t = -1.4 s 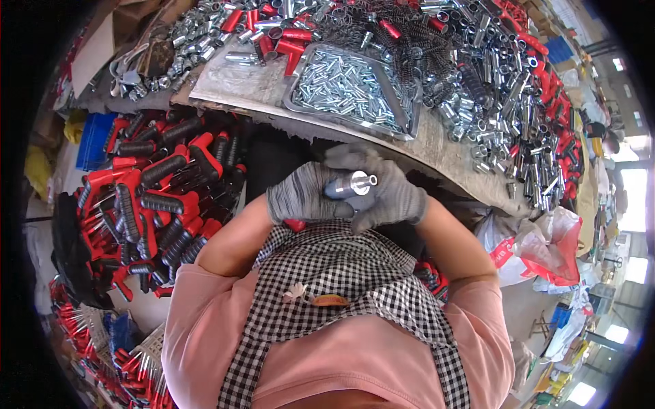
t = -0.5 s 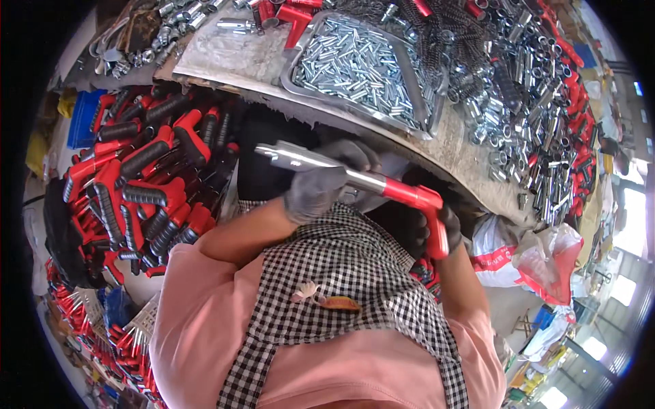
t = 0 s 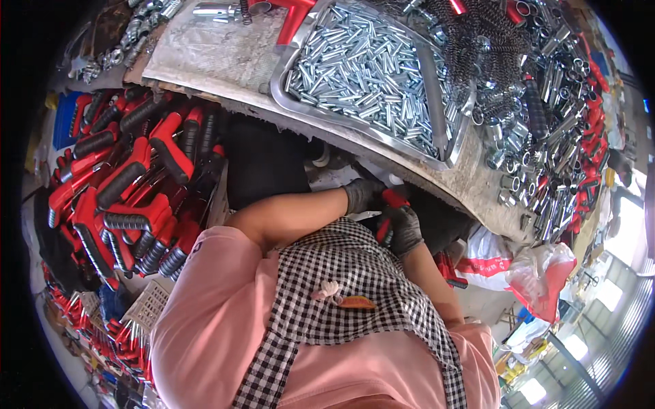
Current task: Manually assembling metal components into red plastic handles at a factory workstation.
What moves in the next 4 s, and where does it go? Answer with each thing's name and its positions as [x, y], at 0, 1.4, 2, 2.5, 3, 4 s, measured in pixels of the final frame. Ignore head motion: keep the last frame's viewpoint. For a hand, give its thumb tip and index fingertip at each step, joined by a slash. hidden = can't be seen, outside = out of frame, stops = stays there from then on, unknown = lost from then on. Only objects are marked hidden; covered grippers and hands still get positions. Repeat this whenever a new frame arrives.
assembled nail gun with red handle and chrome barrel: [389, 199] [366, 186] [425, 289] [451, 275] hidden hidden
left hand: [390, 191]/[397, 192] [370, 199]/[375, 202] [443, 295]/[430, 293] [424, 245]/[424, 235] [392, 245]/[394, 229] outside
right hand: [387, 209]/[384, 206] [359, 186]/[355, 177] [432, 284]/[403, 263] [444, 289]/[454, 277] [414, 253]/[416, 245] [439, 249]/[442, 237]

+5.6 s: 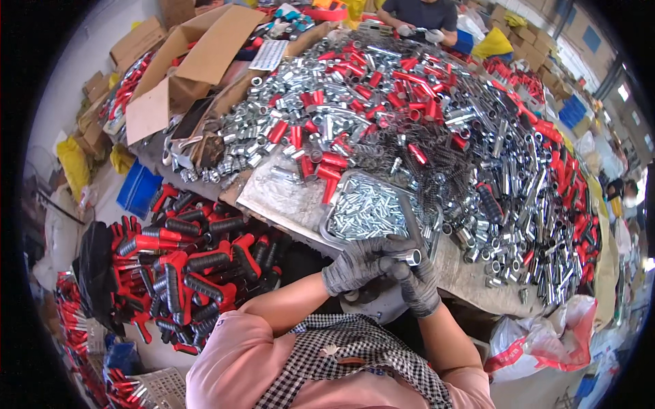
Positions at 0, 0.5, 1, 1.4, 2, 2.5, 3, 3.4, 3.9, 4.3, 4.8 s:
slotted steel inner barrel tube: [403, 257] [437, 261] [408, 263] [405, 270] [406, 266] [434, 252] [438, 278] [407, 310] [408, 317] [395, 294] [403, 325]
long steel firing pin rod: hidden hidden hidden hidden hidden [383, 176] [408, 212] [398, 216] stops
steel piston pin: hidden hidden hidden hidden hidden [378, 155] [395, 234] [389, 292] [387, 297] hidden hidden
left hand: [393, 265]/[407, 246] [370, 122]/[376, 115] [347, 103]/[350, 97] [354, 78]/[351, 75] [355, 79]/[346, 73] [367, 177]/[370, 169] [391, 250]/[397, 226] [387, 298]/[384, 299] [390, 305]/[392, 297] [403, 328]/[416, 316] [342, 136]/[335, 119]
right hand: [396, 268]/[393, 247] [430, 266]/[434, 249] [397, 268]/[408, 249] [396, 277]/[401, 252] [398, 272]/[404, 251] [428, 258]/[428, 238] [428, 288]/[431, 267] [394, 318]/[407, 291] [400, 330]/[407, 302] [379, 310]/[378, 292] [405, 327]/[412, 314]

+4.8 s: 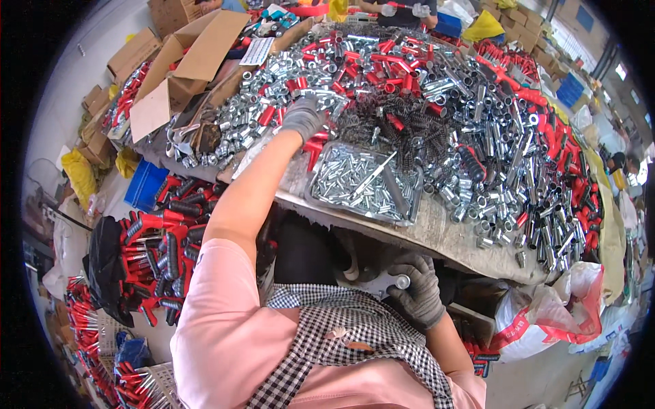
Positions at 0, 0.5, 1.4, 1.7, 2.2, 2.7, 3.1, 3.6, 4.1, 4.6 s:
slotted steel inner barrel tube: [387, 283] [438, 274] [435, 262] [431, 258] [431, 260] [433, 258] [452, 250] [405, 256] [399, 278] [447, 265]
left hand: [323, 113]/[315, 100] [339, 113]/[329, 104] [333, 90]/[329, 80] [319, 113]/[314, 115] [316, 116]/[309, 109] [309, 95]/[307, 91] [375, 234]/[386, 213] [383, 270]/[392, 252] [388, 289]/[398, 271] [468, 147]/[454, 121]
right hand: [390, 286]/[396, 271] [420, 298]/[427, 276] [444, 267]/[444, 252] [439, 256]/[440, 245] [443, 255]/[442, 245] [449, 251]/[447, 242] [506, 242]/[492, 247] [433, 253]/[423, 241] [391, 286]/[399, 250] [442, 277]/[446, 267]

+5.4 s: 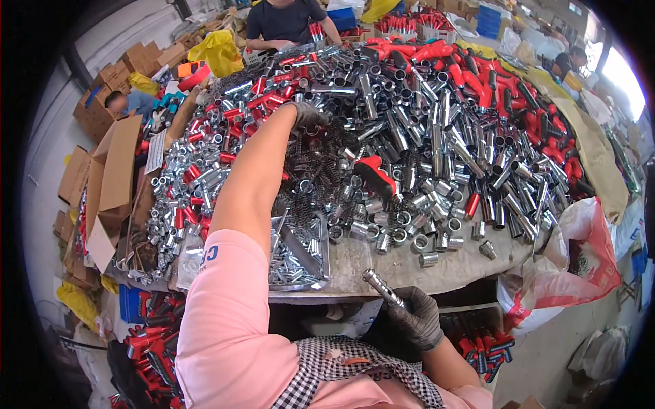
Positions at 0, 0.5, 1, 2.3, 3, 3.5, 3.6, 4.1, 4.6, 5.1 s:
slotted steel inner barrel tube: [391, 296] [382, 308] [349, 315] hidden hidden hidden hidden hidden hidden hidden
chrome outer sleeve tube: hidden [287, 123] [272, 279] [312, 321] [303, 341] [301, 346] [303, 344] [306, 341] [302, 348] [301, 349]
small steel pin: hidden hidden hidden hidden [287, 333] [283, 332] [287, 329] [281, 320] [283, 341] hidden
left hand: [320, 132]/[323, 125] [290, 137]/[293, 121] [267, 276]/[263, 249] [267, 268]/[260, 245] [279, 326]/[285, 325] [278, 326]/[278, 323] [280, 321]/[281, 319] [278, 311]/[277, 306] [276, 342]/[280, 340] [295, 360]/[290, 339]
right hand: [392, 308]/[392, 298] [383, 322]/[385, 308] [356, 331]/[361, 313] [321, 341]/[325, 325] [307, 356]/[312, 336] [314, 360]/[314, 333] [320, 358]/[317, 331] [324, 358]/[322, 332] [311, 360]/[315, 337] [317, 361]/[313, 339]

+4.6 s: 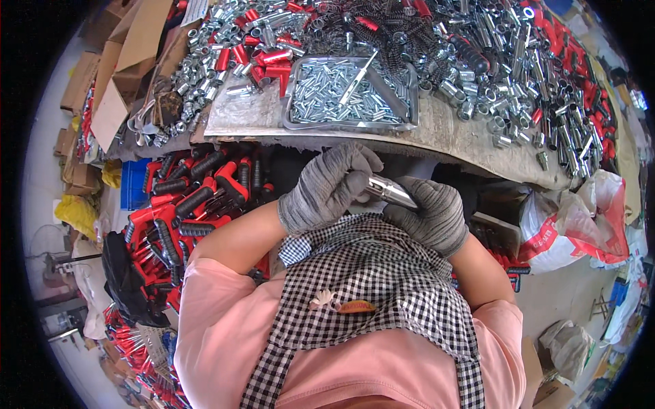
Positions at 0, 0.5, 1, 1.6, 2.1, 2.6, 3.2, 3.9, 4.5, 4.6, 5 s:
chrome outer sleeve tube: [388, 191] [376, 199] [378, 192] [382, 164] [370, 160] [375, 188] [350, 212] hidden hidden hidden [322, 173]
red metal collar sleeve: hidden hidden hidden hidden [325, 114] [365, 139] [357, 165] [378, 172] [359, 167] [353, 168] [376, 173]
dark coil spring: hidden hidden hidden hidden hidden hidden hidden [398, 163] [387, 152] [380, 152] [412, 174]
red and black plastic pistol handle: [468, 54] [468, 54] [468, 54] [468, 54] [468, 54] [468, 54] [468, 54] [468, 54] [476, 38] [496, 42] [471, 181]
left hand: [367, 175]/[366, 176] [369, 211]/[363, 185] [366, 196]/[370, 175] [285, 54]/[279, 47] [315, 120]/[321, 96] [355, 141]/[376, 110] [347, 174]/[373, 162] [377, 186]/[369, 165] [363, 188]/[355, 168] [358, 185]/[349, 168] [359, 183]/[357, 164]
right hand: [388, 213]/[397, 184] [387, 219]/[394, 186] [403, 217]/[396, 180] [404, 196]/[399, 167] [394, 196]/[375, 178] [391, 200]/[361, 188] [403, 84]/[415, 73] [402, 166]/[394, 147] [472, 40]/[482, 27] [495, 54]/[492, 33] [463, 201]/[447, 161]

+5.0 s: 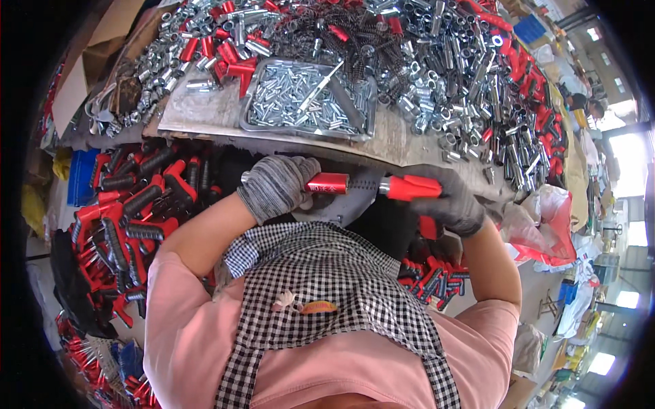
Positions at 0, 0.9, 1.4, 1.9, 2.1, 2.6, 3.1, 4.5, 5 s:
chrome outer sleeve tube: [274, 180] [282, 160] [298, 186] [313, 209] [285, 180] [281, 175] [273, 121] hidden hidden
red metal collar sleeve: [327, 183] [339, 183] [333, 210] [339, 211] [336, 204] [331, 195] [312, 158] hidden hidden
red and black plastic pistol handle: [422, 194] [389, 207] [379, 223] [389, 214] [376, 229] [371, 219] [348, 196] [233, 237] [247, 243]
left hand: [310, 192]/[310, 173] [310, 185]/[322, 163] [313, 222]/[310, 204] [312, 223]/[317, 210] [319, 193]/[315, 178] [312, 184]/[304, 174] [242, 103]/[267, 92] [282, 200]/[300, 188] [296, 200]/[307, 186]
right hand: [415, 213]/[400, 175] [376, 214]/[370, 190] [373, 228]/[364, 207] [371, 222]/[364, 205] [366, 230]/[362, 210] [363, 230]/[354, 215] [340, 199]/[335, 162] [326, 46]/[326, 40] [341, 45]/[343, 36]

